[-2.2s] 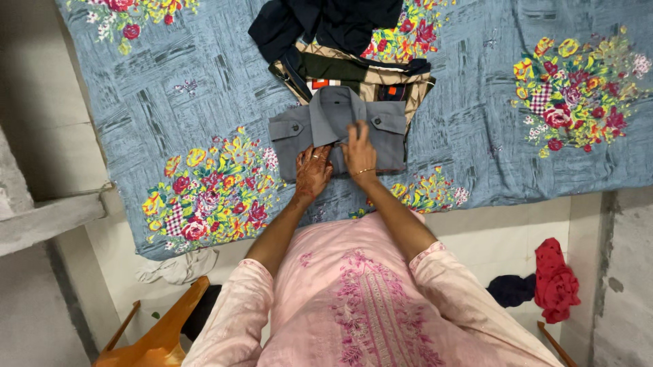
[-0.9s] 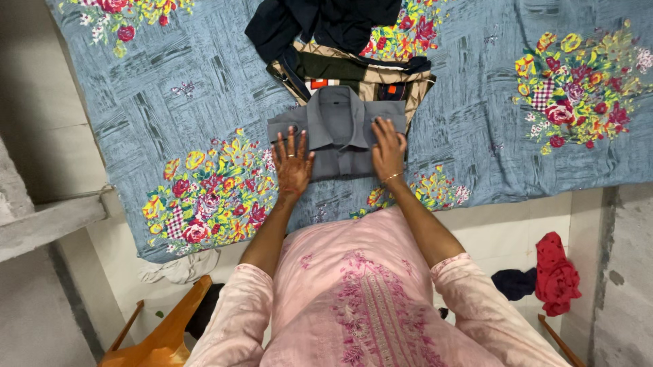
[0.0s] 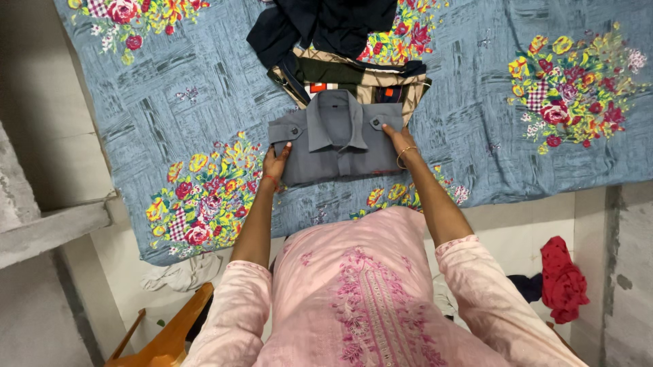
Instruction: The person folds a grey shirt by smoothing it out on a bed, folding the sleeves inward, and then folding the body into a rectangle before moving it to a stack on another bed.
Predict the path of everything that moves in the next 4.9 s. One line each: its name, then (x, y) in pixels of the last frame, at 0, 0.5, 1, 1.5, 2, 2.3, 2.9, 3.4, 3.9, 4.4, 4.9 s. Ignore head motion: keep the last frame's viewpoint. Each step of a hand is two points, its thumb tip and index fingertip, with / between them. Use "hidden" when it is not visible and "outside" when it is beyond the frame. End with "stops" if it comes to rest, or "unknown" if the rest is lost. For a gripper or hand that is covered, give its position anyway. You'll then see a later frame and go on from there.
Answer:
folded grey shirt: (337, 142) (330, 154) (323, 163) (324, 161) (347, 171) (388, 181) (561, 264) outside outside outside outside
left hand: (290, 144)/(277, 142) (285, 154)/(282, 152) (274, 164)/(265, 164) (276, 157)/(265, 160) (288, 162)/(284, 160) (327, 158)/(321, 154) (516, 198)/(496, 185) (615, 319)/(597, 305) (636, 359)/(619, 347) outside outside
right hand: (385, 126)/(399, 127) (381, 148)/(398, 150) (374, 156)/(371, 157) (376, 142)/(373, 144) (407, 162)/(403, 155) (450, 185)/(443, 176) (589, 297)/(576, 284) outside outside outside outside

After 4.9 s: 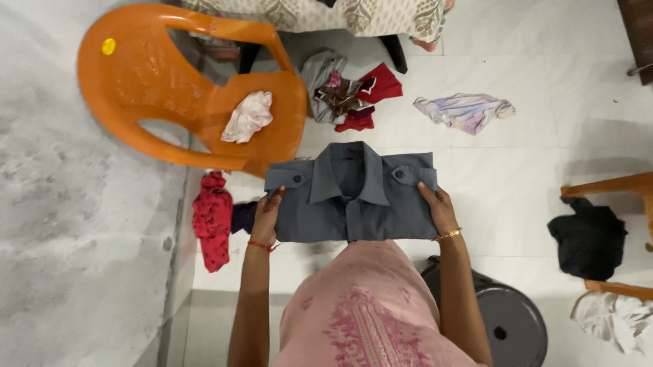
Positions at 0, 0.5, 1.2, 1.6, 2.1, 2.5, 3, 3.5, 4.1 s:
folded grey shirt: (351, 198) (381, 136) (366, 68) (332, 1) outside outside outside outside outside
left hand: (281, 192)/(285, 191) (295, 162)/(298, 156) (292, 128)/(296, 125) (272, 87)/(276, 88) (265, 95)/(267, 96) (262, 72)/(265, 76) (258, 70)/(261, 75) (238, 49)/(241, 51) (214, 18)/(218, 20)
right hand: (421, 185)/(415, 185) (436, 146)/(428, 147) (425, 101)/(419, 106) (401, 66)/(396, 73) (385, 44)/(381, 55) (378, 21)/(374, 31) (371, 8)/(366, 18) (352, 4)/(349, 14) outside

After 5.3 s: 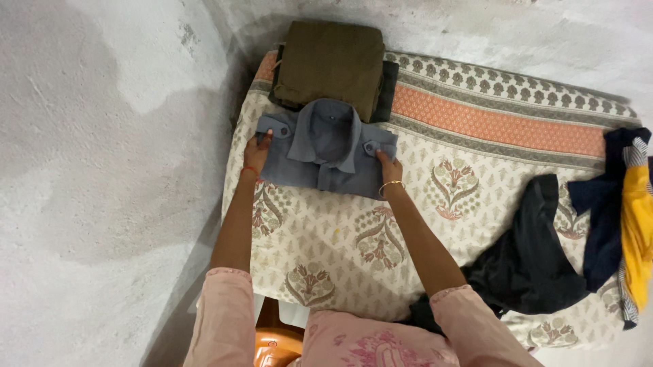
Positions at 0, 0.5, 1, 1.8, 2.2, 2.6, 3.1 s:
left hand: (270, 132)/(267, 140) (267, 133)/(256, 132) (300, 144)/(288, 125) (295, 148)/(286, 131) (299, 167)/(281, 151) (348, 184)/(334, 161) (431, 219)/(434, 190)
right hand: (379, 152)/(378, 154) (375, 155)/(386, 158) (352, 157)/(370, 137) (348, 157)/(357, 135) (352, 170)/(361, 149) (371, 187)/(383, 165) (440, 226)/(465, 216)

